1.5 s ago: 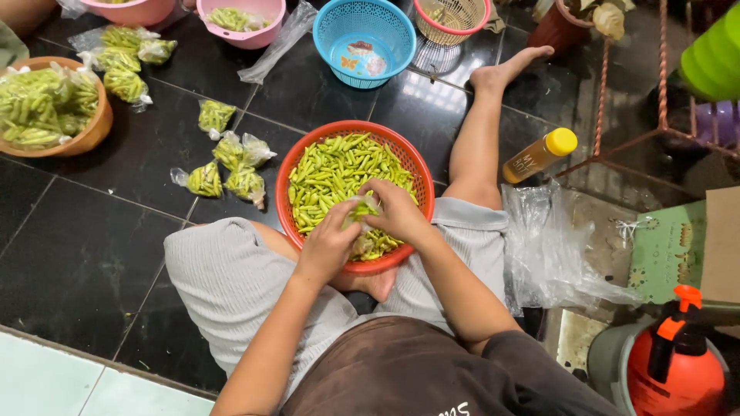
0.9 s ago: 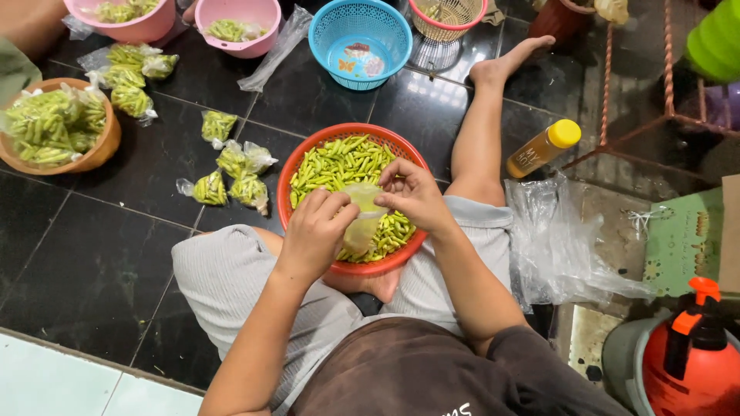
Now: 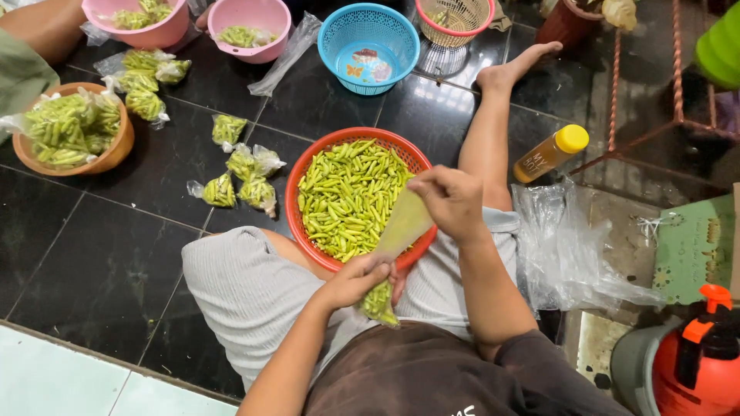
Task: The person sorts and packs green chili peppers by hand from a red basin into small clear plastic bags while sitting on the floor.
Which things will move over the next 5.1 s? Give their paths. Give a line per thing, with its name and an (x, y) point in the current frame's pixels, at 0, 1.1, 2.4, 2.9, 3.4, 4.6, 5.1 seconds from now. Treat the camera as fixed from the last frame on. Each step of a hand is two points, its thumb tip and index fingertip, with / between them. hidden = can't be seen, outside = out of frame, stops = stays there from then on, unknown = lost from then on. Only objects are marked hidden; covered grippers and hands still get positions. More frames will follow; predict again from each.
small clear plastic bag of green chilies: (382, 283) (342, 216) (352, 227) (345, 230) (349, 233) (339, 228) (249, 166)
left hand: (386, 270)/(393, 278) (350, 226)/(355, 233) (354, 238)/(360, 235) (342, 230)/(345, 223) (343, 227)/(342, 221) (319, 215)/(320, 219) (246, 167)/(232, 164)
right hand: (409, 185)/(412, 184) (379, 244)/(373, 237) (357, 218)/(360, 210) (344, 233)/(345, 218) (351, 225)/(354, 212) (351, 226)/(346, 212) (476, 184)/(494, 165)

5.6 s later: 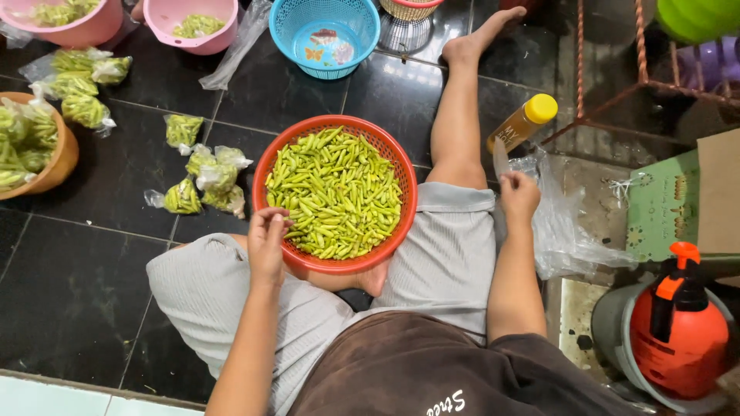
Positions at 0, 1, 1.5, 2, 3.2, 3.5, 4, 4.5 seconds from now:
small clear plastic bag: (502, 164) (299, 202) (326, 184) (326, 207) (343, 221) (336, 220) (326, 230) (344, 232)
left hand: (280, 216)/(280, 209) (337, 227)/(287, 215) (334, 233)/(331, 230) (335, 235)/(335, 236) (367, 247)/(357, 243) (326, 230)/(318, 222) (324, 226)/(318, 228) (347, 249)/(339, 248)
right hand: (503, 179)/(504, 176) (347, 217)/(349, 203) (350, 227)/(346, 217) (349, 233)/(347, 218) (352, 222)/(353, 211) (337, 240)/(335, 219) (339, 243)/(337, 233) (358, 232)/(353, 231)

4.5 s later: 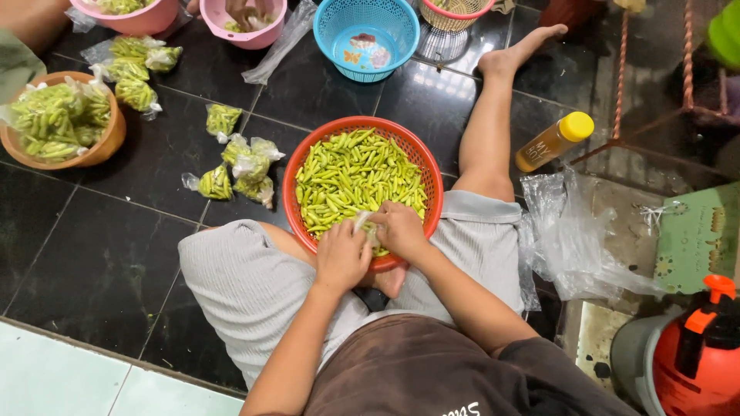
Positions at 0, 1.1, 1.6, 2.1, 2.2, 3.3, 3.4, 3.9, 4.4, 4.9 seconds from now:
small clear plastic bag: (367, 228) (323, 210) (359, 213) (348, 209) stops
left hand: (369, 244)/(361, 242) (335, 228)/(334, 223) (363, 232)/(360, 229) (352, 228)/(351, 222) stops
right hand: (380, 229)/(375, 228) (364, 210)/(353, 192) (384, 201)/(379, 179) (362, 223)/(366, 202) (361, 220)/(365, 202) (360, 215)/(368, 193) (362, 208)/(371, 193) (401, 170)/(389, 176) (394, 173)/(379, 175) (391, 166)/(378, 170)

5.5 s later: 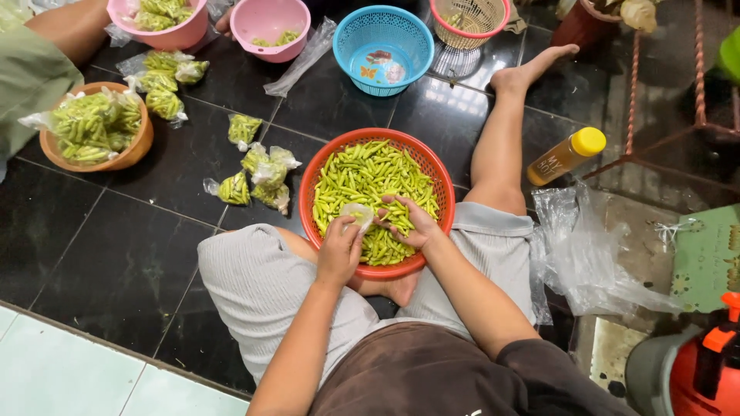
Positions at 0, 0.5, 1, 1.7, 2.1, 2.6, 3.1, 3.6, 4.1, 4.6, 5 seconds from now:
handful of green chilies: (398, 216) (400, 215) (402, 212) (399, 215) (403, 216) (400, 216) (398, 217) (400, 207) (371, 207) (367, 218) hidden
right hand: (398, 194)/(385, 195) (408, 186)/(389, 194) (411, 189)/(396, 191) (416, 184)/(391, 197) (406, 189)/(394, 199) (404, 190)/(393, 197) (400, 194)/(387, 192) (407, 181)/(397, 185) (369, 186)/(368, 180) (376, 183)/(367, 197) (387, 184)/(376, 186)

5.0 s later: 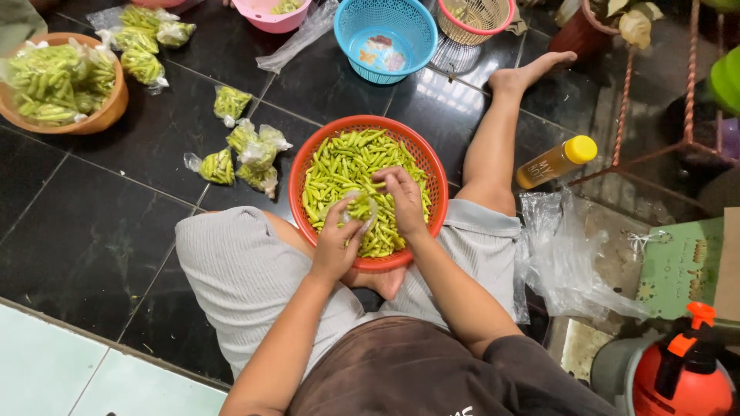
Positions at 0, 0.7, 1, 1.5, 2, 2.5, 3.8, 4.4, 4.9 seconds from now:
small clear plastic bag: (360, 210) (354, 211) (358, 212) (361, 208) (346, 198) (354, 206) (338, 216) (342, 214) (351, 206)
handful of green chilies: hidden hidden hidden hidden hidden (388, 204) (364, 202) (363, 211) hidden
left hand: (364, 227)/(365, 227) (371, 231)/(370, 229) (369, 230)/(367, 230) (362, 231)/(365, 228) (351, 220)/(352, 214) (358, 225)/(358, 223) (368, 225)/(363, 225) stops
right hand: (389, 174)/(376, 175) (375, 204)/(376, 199) (374, 208)/(375, 204) (382, 190)/(380, 191) (351, 224)/(362, 195) (382, 196)/(381, 187) (354, 200)/(360, 197) (371, 201)/(357, 199) (377, 252)/(382, 204)

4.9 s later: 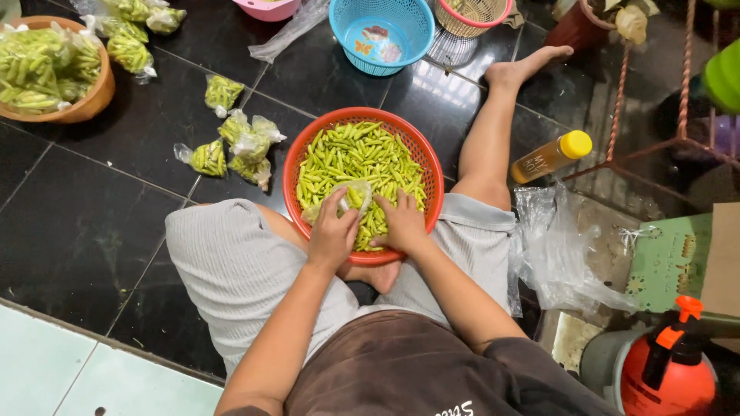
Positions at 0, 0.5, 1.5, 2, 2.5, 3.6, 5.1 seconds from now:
small clear plastic bag: (346, 199) (346, 200) (334, 206) (330, 208) (330, 207) (343, 206) (356, 195)
left hand: (359, 216)/(356, 215) (359, 218)/(355, 218) (363, 225)/(360, 223) (359, 225)/(359, 222) (360, 224)/(356, 223) (373, 217)/(372, 216) (352, 216)/(359, 208)
right hand: (372, 245)/(377, 198) (377, 204)/(379, 189) (356, 201)/(357, 187) (349, 191)/(342, 189) (365, 210)/(354, 202) (368, 204)/(362, 192) (368, 204)/(368, 197)

